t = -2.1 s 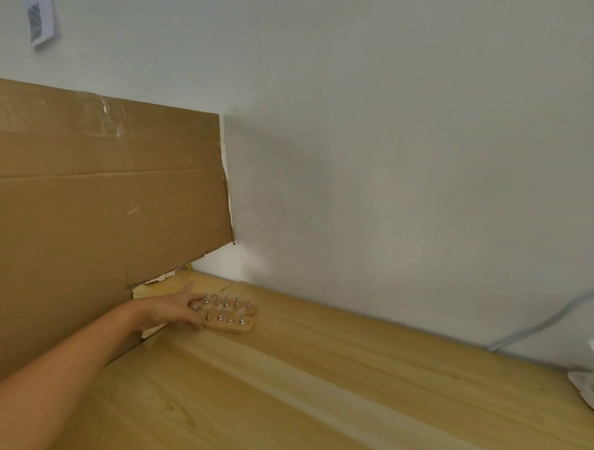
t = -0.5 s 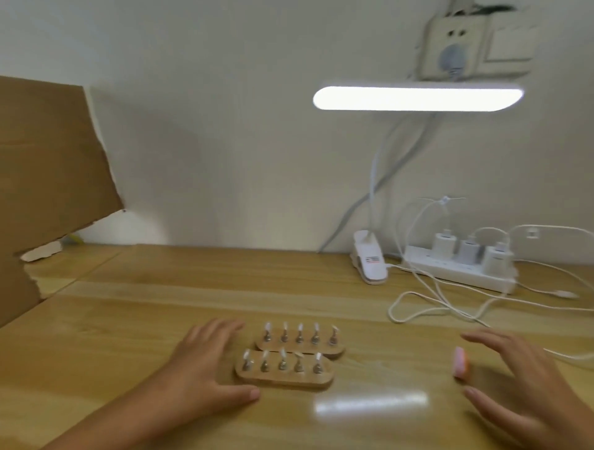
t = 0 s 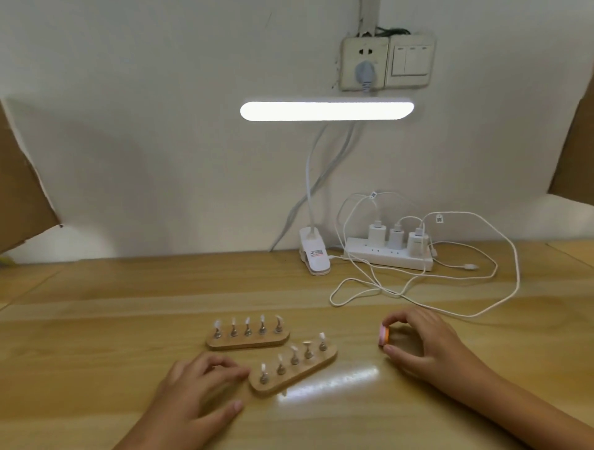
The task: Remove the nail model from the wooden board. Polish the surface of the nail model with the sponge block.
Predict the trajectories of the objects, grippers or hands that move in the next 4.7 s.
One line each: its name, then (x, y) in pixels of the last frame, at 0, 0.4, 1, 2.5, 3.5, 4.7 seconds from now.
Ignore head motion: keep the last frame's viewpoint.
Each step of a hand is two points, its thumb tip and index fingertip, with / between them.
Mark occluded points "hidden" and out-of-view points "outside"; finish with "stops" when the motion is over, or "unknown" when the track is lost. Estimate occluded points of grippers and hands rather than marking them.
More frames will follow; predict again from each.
wooden nail display board: (294, 367) (314, 364) (314, 364) (356, 444) (351, 445) (351, 445)
orange and pink sponge block: (384, 336) hidden hidden (400, 317) (364, 371) (359, 362)
nail model on metal stand: (323, 341) (338, 334) (338, 334) (341, 401) (353, 382) (348, 373)

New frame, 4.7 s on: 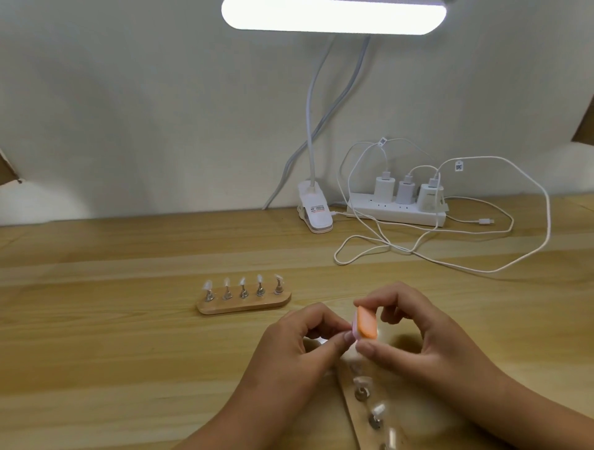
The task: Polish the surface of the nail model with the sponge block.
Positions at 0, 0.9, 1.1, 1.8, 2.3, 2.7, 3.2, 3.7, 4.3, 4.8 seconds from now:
orange and pink sponge block: (365, 323) (362, 334) (367, 319) (369, 320) (372, 321) (371, 322) (378, 306) (381, 324) (369, 318) (370, 318)
nail model on metal stand: (352, 334) (354, 332) (355, 331) (353, 325) (353, 325) (350, 322) (344, 317) (349, 318) (353, 333) (352, 330)
left hand: (354, 335)/(358, 336) (353, 335)/(356, 341) (355, 337)/(357, 341) (355, 332)/(355, 335) (356, 333)/(357, 337) (359, 332)/(351, 326) (347, 323)/(351, 318) (349, 322)/(364, 325) (349, 333)/(353, 354) (348, 331)/(349, 352)
right hand: (364, 358)/(356, 314) (358, 362)/(349, 315) (352, 349)/(351, 313) (364, 355)/(358, 311) (372, 347)/(360, 313) (374, 346)/(356, 298) (373, 332)/(367, 283) (377, 344)/(369, 301) (360, 348)/(351, 295) (362, 352)/(372, 303)

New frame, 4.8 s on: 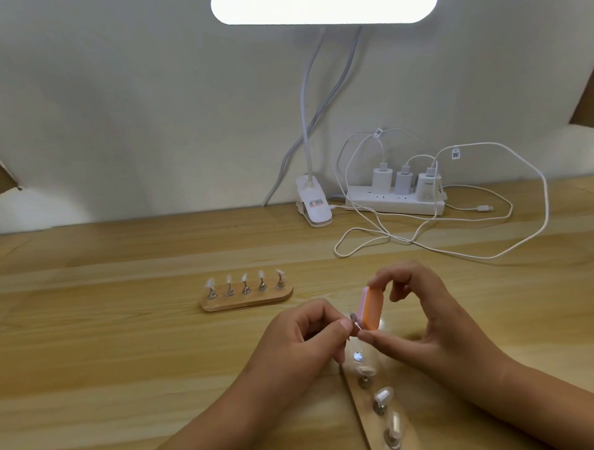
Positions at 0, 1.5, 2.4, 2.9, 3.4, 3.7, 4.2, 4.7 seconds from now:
orange and pink sponge block: (370, 308) (383, 291) (368, 302) (369, 307) (369, 314) (371, 308) stops
nail model on metal stand: (355, 322) (355, 309) (358, 317) (362, 321) (361, 327) (362, 321) stops
left hand: (350, 321)/(352, 342) (356, 319)/(366, 306) (364, 325)/(368, 327) (369, 332)/(373, 326) (368, 329)/(374, 331) (363, 325)/(372, 329) (363, 326)/(370, 330) (361, 330)/(368, 329)
right hand: (364, 341)/(372, 293) (385, 307)/(373, 269) (371, 325)/(351, 280) (369, 319)/(349, 292) (370, 328)/(346, 294) (375, 326)/(350, 294) (370, 325)/(349, 291) (375, 322)/(352, 289)

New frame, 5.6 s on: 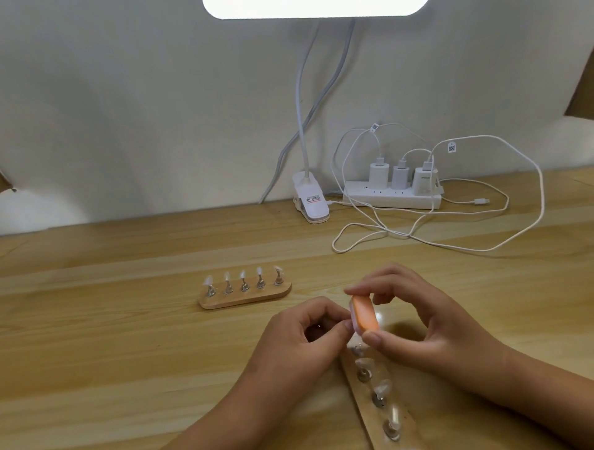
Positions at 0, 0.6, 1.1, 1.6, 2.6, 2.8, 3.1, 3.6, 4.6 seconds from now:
orange and pink sponge block: (364, 315) (368, 300) (371, 295) (363, 316) (364, 307) stops
left hand: (359, 320)/(365, 326) (350, 319)/(353, 327) (351, 316)/(356, 325) (353, 321)/(356, 334) (350, 320)/(354, 331) (350, 319)/(356, 331) (353, 318)/(358, 324) (351, 314)/(361, 303) (359, 325)/(363, 319)
right hand: (363, 331)/(348, 290) (368, 326)/(356, 284) (370, 321)/(359, 275) (362, 338)/(351, 293) (365, 330)/(349, 287) (365, 333)/(353, 290) (366, 327)/(352, 288) (369, 324)/(357, 291) (368, 315)/(353, 299)

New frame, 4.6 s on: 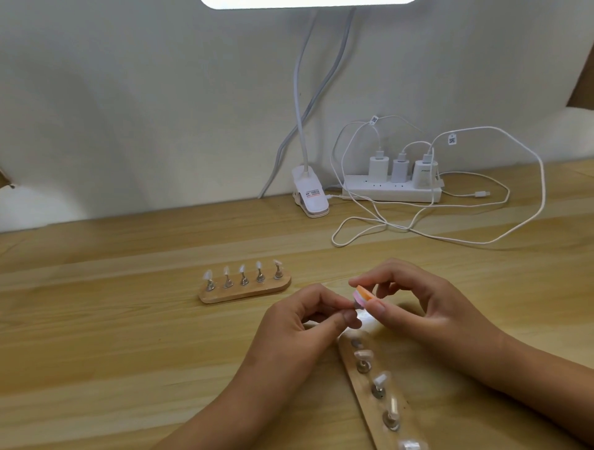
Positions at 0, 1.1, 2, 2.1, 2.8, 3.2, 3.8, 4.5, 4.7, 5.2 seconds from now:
orange and pink sponge block: (365, 297) (370, 303) (368, 309) (368, 301) (367, 295) (364, 298) (369, 287) (376, 274) (372, 280) (364, 298)
nail model on metal stand: (356, 308) (359, 312) (357, 317) (357, 315) (358, 310) (352, 306) (351, 303) (346, 294) (349, 296) (350, 302)
left hand: (358, 318)/(362, 311) (357, 318)/(360, 313) (355, 319)/(360, 316) (356, 320)/(361, 316) (355, 314)/(360, 311) (351, 312)/(355, 309) (351, 309)/(350, 308) (351, 300)/(355, 298) (350, 302)/(360, 303) (350, 305)/(356, 317)
right hand: (367, 307)/(352, 291) (370, 305)/(356, 300) (365, 318)/(353, 294) (367, 317)/(354, 293) (362, 303)/(352, 288) (358, 304)/(347, 292) (365, 297)/(355, 285) (371, 299)/(367, 253) (372, 303)/(364, 252) (365, 322)/(349, 274)

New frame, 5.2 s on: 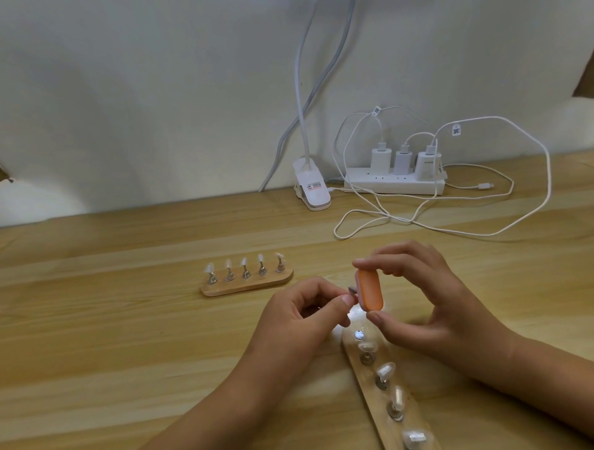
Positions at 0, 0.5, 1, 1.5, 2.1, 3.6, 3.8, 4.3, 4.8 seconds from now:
orange and pink sponge block: (368, 289) (369, 293) (368, 291) (364, 302) (364, 292) (363, 289) (364, 286) (363, 290) (362, 294)
right hand: (369, 314)/(353, 266) (367, 316)/(357, 271) (364, 316)/(355, 268) (365, 322)/(350, 275) (369, 316)/(361, 285) stops

